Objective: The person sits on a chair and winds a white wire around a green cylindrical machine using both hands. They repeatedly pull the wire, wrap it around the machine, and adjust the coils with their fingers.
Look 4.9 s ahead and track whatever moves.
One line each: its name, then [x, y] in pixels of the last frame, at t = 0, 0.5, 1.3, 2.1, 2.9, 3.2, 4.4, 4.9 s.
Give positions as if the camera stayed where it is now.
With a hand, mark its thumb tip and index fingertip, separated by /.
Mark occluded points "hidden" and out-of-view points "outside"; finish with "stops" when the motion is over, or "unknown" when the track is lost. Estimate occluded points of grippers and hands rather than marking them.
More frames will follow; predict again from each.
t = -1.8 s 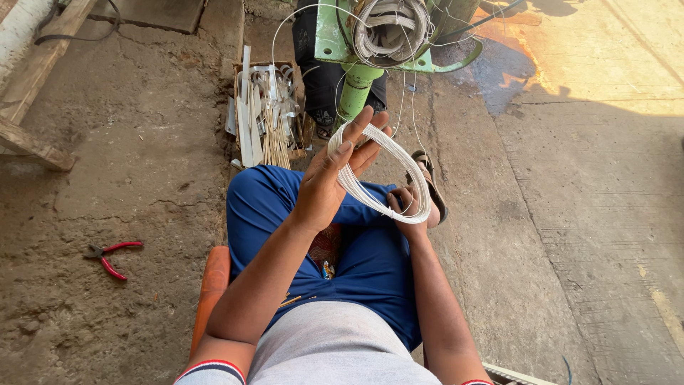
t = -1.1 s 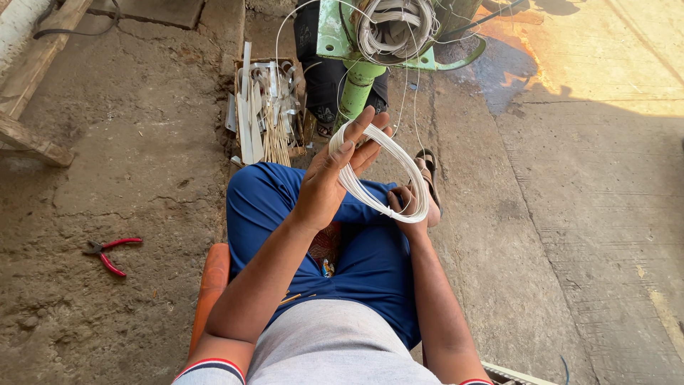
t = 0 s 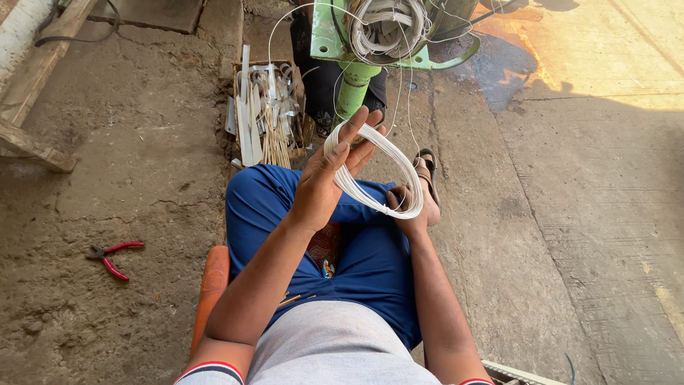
white wire coil: [374, 171] [375, 171] [377, 172] [378, 172] [378, 172] [378, 172] [378, 172] [363, 143]
right hand: [388, 194]/[393, 192] [387, 193]/[392, 192] [388, 194]/[393, 192] [389, 195]/[393, 193] [389, 195]/[392, 193] [389, 195]/[392, 192] [392, 191]/[395, 189] [424, 145]/[420, 130]

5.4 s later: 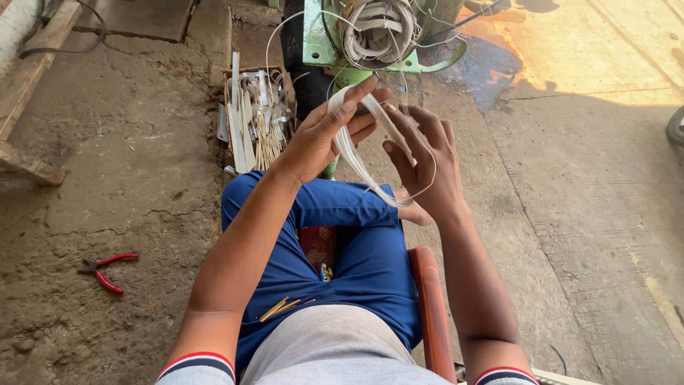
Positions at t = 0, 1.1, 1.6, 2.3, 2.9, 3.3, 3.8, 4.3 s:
white wire coil: [372, 144] [396, 97] [398, 99] [398, 72] [399, 77] [400, 74] [406, 72] [404, 66]
left hand: [347, 103]/[370, 78] [387, 57]/[412, 62] [372, 71]/[366, 46] [362, 73]/[376, 50] [364, 68]/[364, 54] [365, 67]/[367, 51] stops
right hand: [389, 143]/[391, 110] [420, 104]/[424, 66] [420, 100]/[426, 66] [408, 63]/[418, 38] [409, 54]/[412, 46] [410, 56]/[412, 47] [415, 67]/[396, 30] [424, 59]/[423, 47]

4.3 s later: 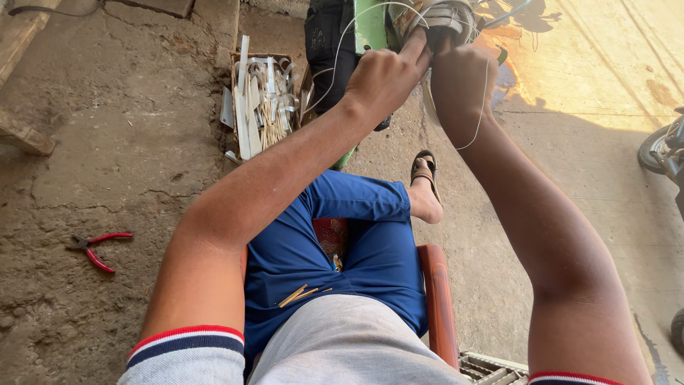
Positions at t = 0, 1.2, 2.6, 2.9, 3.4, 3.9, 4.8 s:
white wire coil: [436, 70] [425, 79] [410, 80] [410, 82] [410, 74] [424, 72] [423, 71]
left hand: [401, 65]/[409, 47] [383, 75]/[404, 40] [376, 62]/[367, 47] [376, 66]/[396, 42] [392, 51]/[391, 46] [399, 51]/[394, 33] [401, 51]/[398, 36]
right hand: [455, 66]/[456, 54] [451, 65]/[450, 56] [437, 70]/[436, 54] [439, 72]/[438, 59] [438, 60]/[440, 50] [441, 63]/[443, 55] [437, 52]/[436, 42]

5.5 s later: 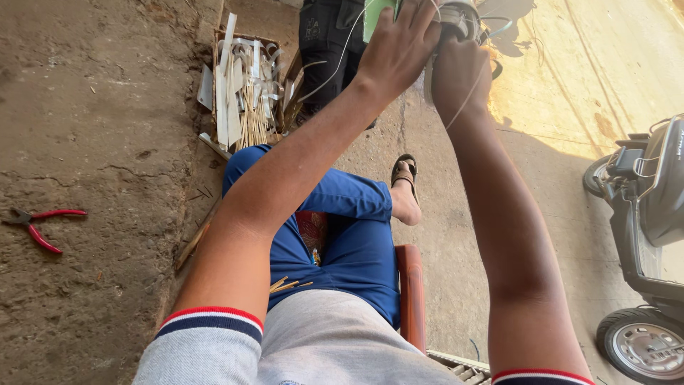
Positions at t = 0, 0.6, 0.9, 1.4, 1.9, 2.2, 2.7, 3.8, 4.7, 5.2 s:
white wire coil: [433, 66] [441, 77] [439, 79] [440, 80] [440, 77] [437, 77] [438, 77] [443, 77] stops
left hand: [422, 43]/[425, 19] [422, 54]/[430, 38] [423, 52]/[430, 39] [424, 50]/[431, 34] [428, 49]/[435, 31] [427, 48]/[435, 32] [423, 51]/[430, 33] [417, 56]/[423, 40] [413, 32]/[437, 24] unknown
right hand: [453, 63]/[456, 63] [460, 80]/[453, 44] [456, 78]/[455, 52] [456, 73]/[456, 57] [460, 74]/[465, 63] [453, 72]/[456, 64] [462, 70]/[462, 68] [450, 95]/[452, 88] [406, 100]/[432, 73] [432, 57]/[405, 50]

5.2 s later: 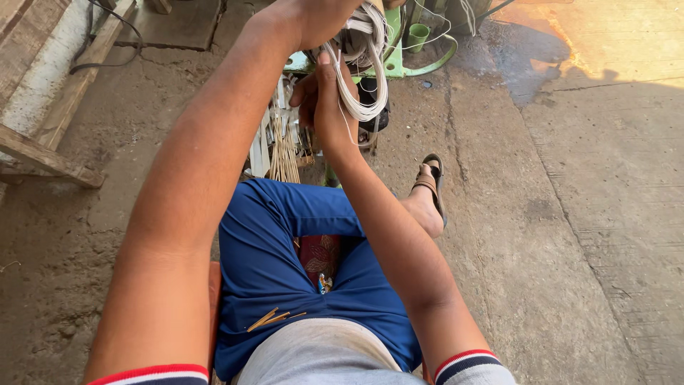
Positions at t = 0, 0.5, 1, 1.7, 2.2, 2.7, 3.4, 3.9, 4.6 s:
white wire coil: [360, 73] [346, 71] [348, 69] [349, 64] [354, 68] [360, 67] [375, 65] [360, 69] [396, 54]
right hand: [326, 56]/[311, 55] [311, 71]/[327, 44] [313, 81]/[335, 49] [334, 115]/[344, 88] [385, 100]/[377, 49] [376, 64]/[351, 33] [384, 46]/[388, 31] [366, 74]/[360, 32] [401, 59]/[384, 28]

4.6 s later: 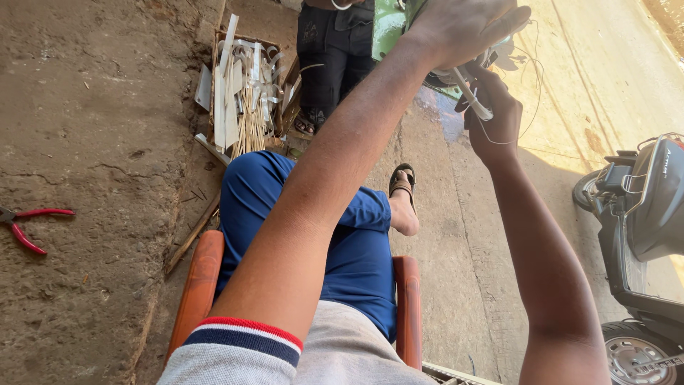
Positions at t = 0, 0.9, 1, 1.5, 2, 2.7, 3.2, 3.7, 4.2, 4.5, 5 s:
white wire coil: [470, 90] [447, 97] [451, 92] [442, 95] [444, 102] [421, 151] [383, 182] [394, 198] [383, 198] [392, 198] [396, 196]
left hand: [523, 16]/[497, 23] [516, 18]/[510, 10] [514, 19]/[508, 7] [516, 15]/[512, 6] [450, 35]/outside [375, 89]/[394, 114] [340, 158]/[377, 162] [393, 183]/[423, 159] [373, 170]/[400, 163] [373, 166]/[381, 184] [367, 165]/[381, 181]
right hand: [472, 95]/[470, 65] [459, 110]/[465, 55] [456, 90]/[461, 49] [457, 89]/[459, 62] [448, 119]/[446, 93] [438, 215]/[444, 192] [400, 164]/[407, 137] [414, 182]/[412, 172] [407, 186]/[406, 181] [416, 183]/[415, 173] [413, 179]/[413, 160]

